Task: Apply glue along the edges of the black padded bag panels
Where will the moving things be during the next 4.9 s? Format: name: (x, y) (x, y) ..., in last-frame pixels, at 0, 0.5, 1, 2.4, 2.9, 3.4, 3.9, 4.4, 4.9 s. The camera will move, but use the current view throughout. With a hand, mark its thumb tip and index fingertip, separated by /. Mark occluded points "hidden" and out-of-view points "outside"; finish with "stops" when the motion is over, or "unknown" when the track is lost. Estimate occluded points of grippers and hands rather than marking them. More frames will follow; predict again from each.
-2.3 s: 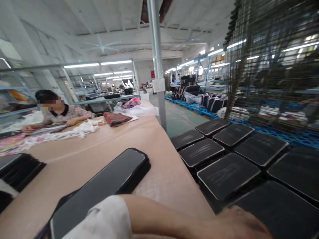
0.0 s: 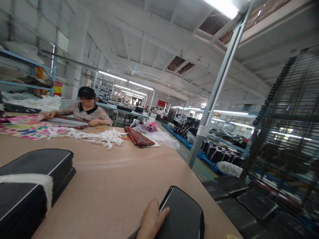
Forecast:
yellow glue bottle with red nozzle: (232, 237) outside outside hidden hidden outside outside outside outside
black padded bag panel: (180, 216) (180, 216) (182, 226) outside outside outside outside outside outside
left hand: (166, 209)/(161, 208) (161, 201)/(161, 210) (171, 197)/(165, 205) outside outside outside outside outside outside

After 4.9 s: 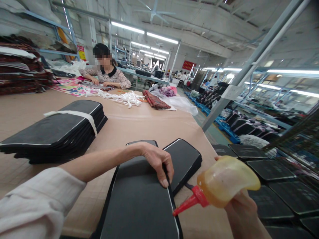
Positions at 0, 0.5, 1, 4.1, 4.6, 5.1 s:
yellow glue bottle with red nozzle: (224, 181) (229, 185) (229, 188) hidden hidden (234, 205)
black padded bag panel: (140, 197) (138, 194) (138, 188) (140, 173) (135, 166) (129, 175)
left hand: (167, 193)/(167, 191) (163, 180)/(162, 180) (157, 168)/(155, 168) (156, 153)/(150, 155) (155, 146)/(147, 148) (152, 146)/(146, 149)
right hand: (224, 186)/(226, 163) (227, 189)/(220, 181) (231, 195)/(229, 180) unknown

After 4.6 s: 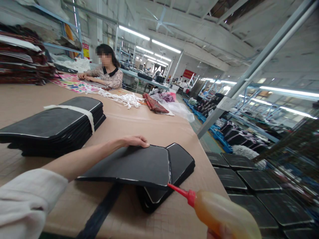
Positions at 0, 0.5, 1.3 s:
yellow glue bottle with red nozzle: hidden (222, 208) (218, 201)
black padded bag panel: (131, 165) (125, 173) (121, 179)

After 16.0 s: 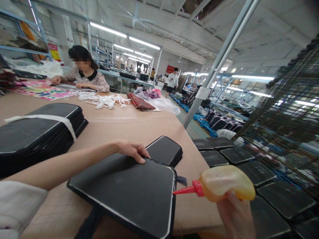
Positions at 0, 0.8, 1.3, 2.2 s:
yellow glue bottle with red nozzle: (224, 183) (222, 185) (225, 187) (222, 191)
right hand: (226, 188)/(229, 179) (223, 190)/(224, 183) (223, 193)/(226, 186) (217, 203)/(225, 196)

